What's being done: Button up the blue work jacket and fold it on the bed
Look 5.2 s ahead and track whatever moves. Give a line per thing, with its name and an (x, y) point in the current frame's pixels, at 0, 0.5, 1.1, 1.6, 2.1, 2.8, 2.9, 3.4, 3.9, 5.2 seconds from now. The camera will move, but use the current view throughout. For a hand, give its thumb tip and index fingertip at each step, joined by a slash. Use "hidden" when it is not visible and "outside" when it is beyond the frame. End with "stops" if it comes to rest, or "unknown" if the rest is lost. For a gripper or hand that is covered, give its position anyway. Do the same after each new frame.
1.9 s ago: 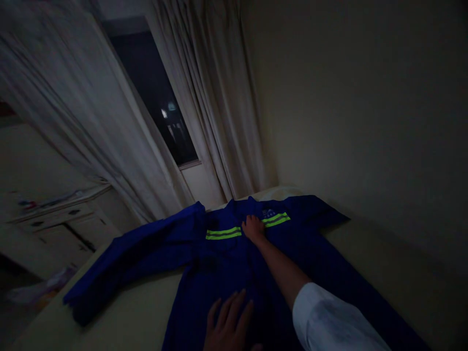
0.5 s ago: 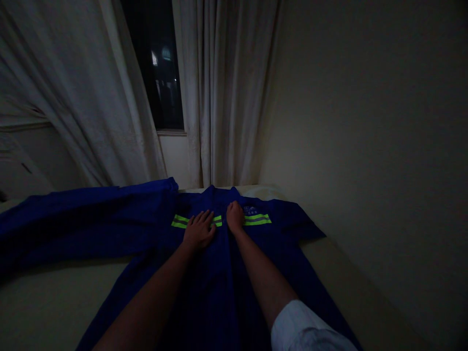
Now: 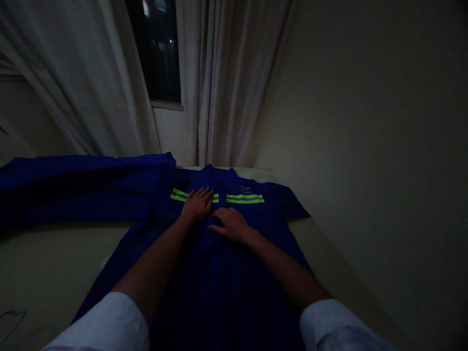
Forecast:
blue work jacket with neon stripes: (222, 249) (224, 249) (222, 254) (223, 256) (224, 260) (221, 267) (221, 262) (221, 263) (222, 260) (220, 264)
right hand: (211, 222)/(213, 214) (218, 200)/(220, 195) (220, 199)/(219, 196) (221, 211)/(221, 212) outside (245, 232)/(242, 229) (242, 236)/(239, 234) stops

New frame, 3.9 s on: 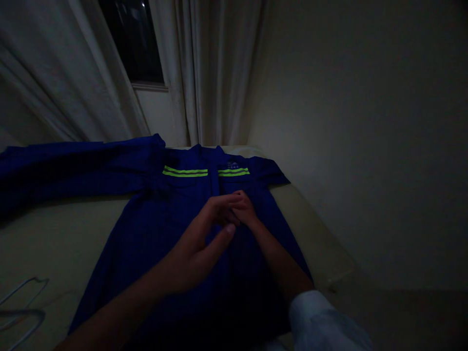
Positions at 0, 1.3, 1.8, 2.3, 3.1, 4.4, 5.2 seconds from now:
left hand: (228, 227)/(236, 202) (198, 239)/(202, 217) (201, 278)/(207, 271) (206, 347)/(211, 287) outside outside outside
right hand: (229, 201)/(227, 200) (229, 202)/(227, 200) (209, 264)/(210, 256) outside/(222, 340) (220, 336)/(223, 330) (218, 328)/(223, 325) (215, 217)/(216, 216)

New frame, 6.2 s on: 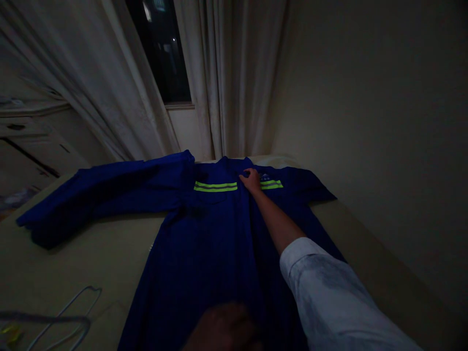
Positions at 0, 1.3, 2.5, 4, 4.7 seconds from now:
blue work jacket with neon stripes: (245, 232) (242, 230) (241, 234) (247, 246) (247, 244)
left hand: (251, 311)/(252, 303) (232, 246)/(236, 233) (232, 245)/(237, 233) outside/(265, 280) outside/(260, 282)
right hand: (240, 176)/(242, 171) (235, 179)/(234, 180) (228, 186)/(229, 184) outside outside

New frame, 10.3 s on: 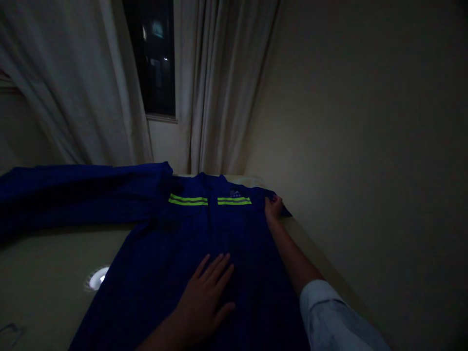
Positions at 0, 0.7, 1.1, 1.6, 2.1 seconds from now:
left hand: (231, 300)/(234, 268) (218, 290)/(227, 263) (223, 293)/(228, 262) (221, 290)/(227, 263) (222, 289)/(228, 263)
right hand: (264, 195)/(267, 195) (215, 176)/(221, 172) (224, 205)/(219, 197) (278, 194)/(280, 196) (285, 187)/(287, 186)

